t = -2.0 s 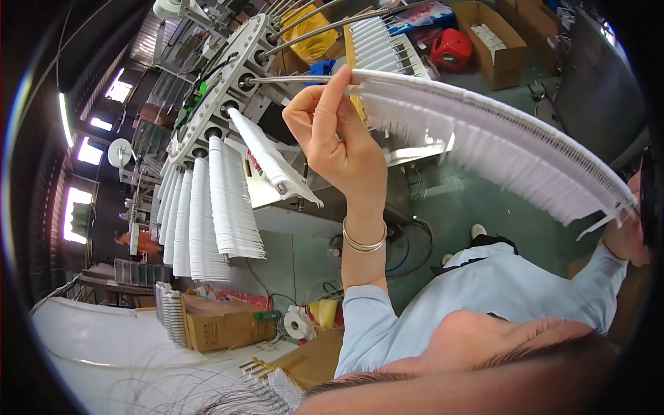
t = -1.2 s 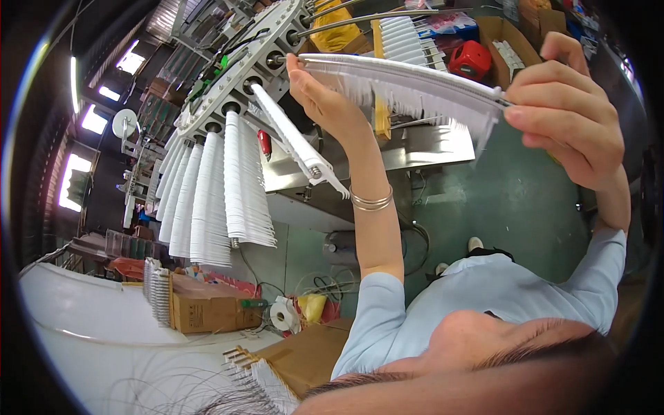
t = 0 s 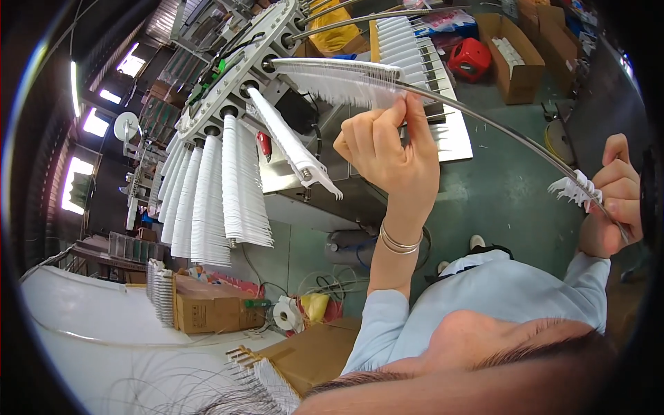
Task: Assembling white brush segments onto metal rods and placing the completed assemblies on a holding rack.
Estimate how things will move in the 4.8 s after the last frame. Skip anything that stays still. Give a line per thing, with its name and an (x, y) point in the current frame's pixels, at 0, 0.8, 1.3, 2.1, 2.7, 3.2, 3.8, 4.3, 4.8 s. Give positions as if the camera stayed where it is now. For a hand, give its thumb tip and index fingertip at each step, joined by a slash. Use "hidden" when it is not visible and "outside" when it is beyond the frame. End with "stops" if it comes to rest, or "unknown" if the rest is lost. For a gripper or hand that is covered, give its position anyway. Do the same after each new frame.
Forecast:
long metal rod: (519, 137) (481, 172) (510, 108) (471, 74) (476, 70) (482, 66) (451, 69) (506, 74) (533, 148)
bunch of white brush segments: hidden (411, 91) (411, 91) (413, 95) (502, 63) (499, 62) (442, 66) (511, 56) (539, 123)
left hand: (413, 99)/(402, 105) (558, 146)/(545, 117) (472, 72)/(458, 62) (387, 115)/(385, 110) (469, 87)/(469, 83) (472, 80)/(469, 75) (393, 103)/(387, 102) (448, 72)/(453, 71) (508, 83)/(520, 89)
right hand: (607, 260)/(610, 213) (569, 128)/(559, 115) (555, 163)/(549, 144) (511, 67)/(507, 78) (543, 62)/(536, 73) (551, 55)/(543, 66) (498, 52)/(497, 67) (567, 82)/(559, 89) (543, 98)/(536, 94)

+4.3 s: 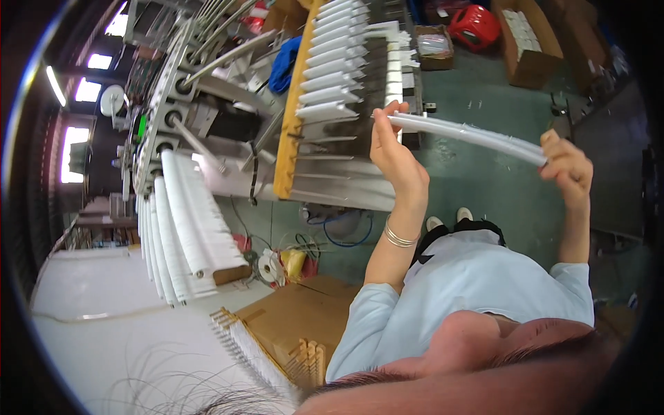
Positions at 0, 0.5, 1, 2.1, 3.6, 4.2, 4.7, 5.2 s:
long metal rod: (467, 133) (487, 214) (486, 208) (459, 119) (260, 213) (322, 195) (434, 206) (417, 205)
bunch of white brush segments: (467, 135) (494, 204) (497, 199) (445, 155) (217, 258) (213, 154) (210, 164) (221, 154)
left hand: (380, 114)/(396, 104) (485, 118)/(502, 128) (457, 282)/(453, 276) (313, 167)/(287, 147) (216, 187)/(203, 156) (281, 168)/(266, 173) (305, 158)/(282, 176) (510, 184)/(504, 137)
right hand: (561, 180)/(547, 175) (518, 171)/(513, 160) (503, 119)/(498, 127) (595, 95)/(576, 89) (391, 256)/(351, 263) (379, 267)/(359, 201) (522, 354)/(542, 312) (531, 145)/(519, 102)

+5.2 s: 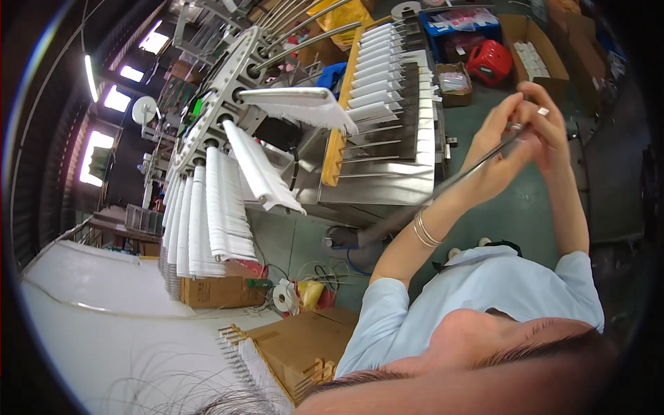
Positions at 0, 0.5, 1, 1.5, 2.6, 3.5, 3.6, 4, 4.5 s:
long metal rod: (456, 178) (472, 132) (465, 100) (459, 93) (439, 87) (456, 76) (450, 76) (454, 73) (488, 113)
bunch of white brush segments: (370, 112) (370, 112) (370, 112) (374, 112) (466, 86) (458, 69) (447, 69) (452, 65) (494, 97)
left hand: (527, 134)/(516, 104) (448, 110)/(429, 94) (359, 135)/(355, 129) (349, 127)/(351, 112) (380, 124)/(385, 117) (418, 96)/(413, 91) (408, 98)/(401, 95) (403, 94)/(399, 92) (440, 75)/(449, 80)
right hand: (536, 110)/(523, 84) (530, 203)/(521, 186) (540, 97)/(528, 110) (511, 88)/(505, 95) (520, 71)/(513, 89) (526, 62)/(521, 79) (516, 62)/(513, 79) (517, 56)/(515, 75) (530, 168)/(532, 158)

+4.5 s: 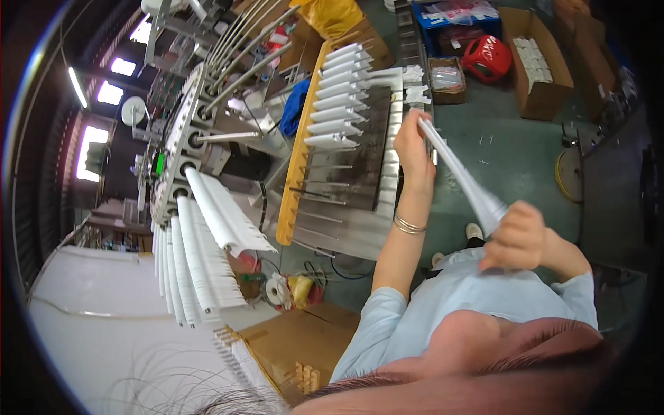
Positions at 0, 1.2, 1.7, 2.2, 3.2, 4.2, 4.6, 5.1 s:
long metal rod: (462, 176) (489, 197) (437, 140) (426, 163) (276, 229) (408, 240) (410, 231) (447, 227)
bunch of white brush segments: (464, 178) (489, 199) (433, 153) (424, 176) (259, 232) (252, 158) (250, 167) (250, 167)
left hand: (414, 112)/(425, 118) (454, 295)/(454, 291) (338, 193)/(334, 182) (260, 181)/(253, 166) (243, 199)/(227, 180) (299, 192)/(286, 202) (313, 206)/(301, 219) (495, 189)/(477, 146)
right hand: (490, 259)/(499, 244) (496, 111)/(497, 121) (574, 62)/(564, 69) unknown

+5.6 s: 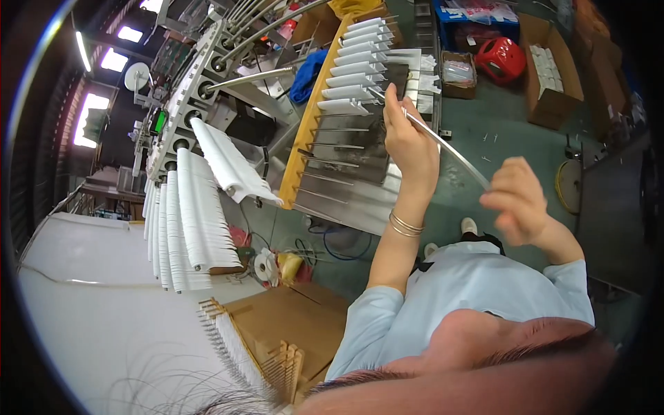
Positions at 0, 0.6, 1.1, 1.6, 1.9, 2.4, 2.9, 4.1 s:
long metal rod: (446, 145) (430, 100) (425, 97) (435, 89) (423, 86) (437, 77) (465, 75) (470, 197)
bunch of white brush segments: (342, 107) (342, 107) (391, 101) (456, 90) (409, 89) (430, 79) (462, 75) (475, 183)
left hand: (416, 102)/(393, 86) (388, 130)/(367, 122) (364, 117)/(368, 111) (332, 105)/(337, 99) (359, 106)/(365, 98) (374, 96)/(366, 89) (393, 85)/(391, 80) (451, 249)/(448, 246)
right hand: (493, 220)/(490, 200) (488, 102)/(477, 114) (482, 90)/(463, 109) (529, 87)/(508, 107) (498, 77)/(484, 99) (515, 71)/(501, 91) (560, 79)/(540, 96) (466, 107)/(466, 119)

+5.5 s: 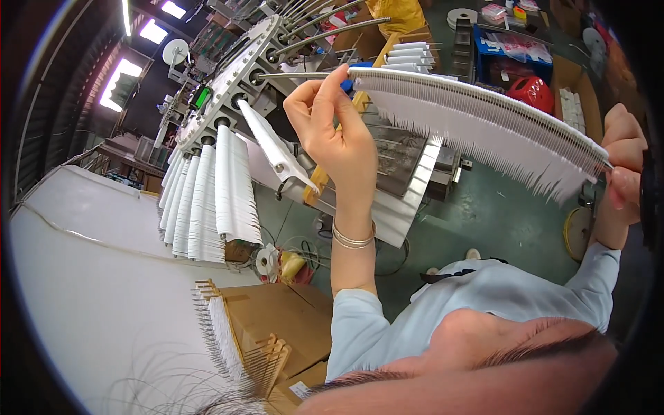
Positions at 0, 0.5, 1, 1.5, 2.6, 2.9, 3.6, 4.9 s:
long metal rod: (493, 102) (434, 80) (369, 82) (460, 109) (457, 99) (460, 144) (480, 119) (475, 98)
bunch of white brush segments: (482, 124) (413, 100) (316, 98) (312, 92) (320, 93) stops
bunch of white brush segments: (386, 100) (386, 100) (386, 100) (386, 100) (386, 100) (386, 100) (386, 100) (476, 107)
left hand: (341, 90)/(344, 71) (317, 88)/(305, 65) (333, 113)/(310, 100) (391, 96)/(375, 106) (533, 166)/(504, 103) (539, 118)/(534, 93) (466, 115)/(440, 99) (382, 100)/(387, 96)
right hand: (613, 214)/(623, 182) (551, 158)/(536, 124) (397, 94)/(380, 82) (542, 213)/(515, 138) (568, 114)/(551, 108) (557, 115)/(539, 111) (533, 166)/(525, 160) (527, 104)/(521, 119)

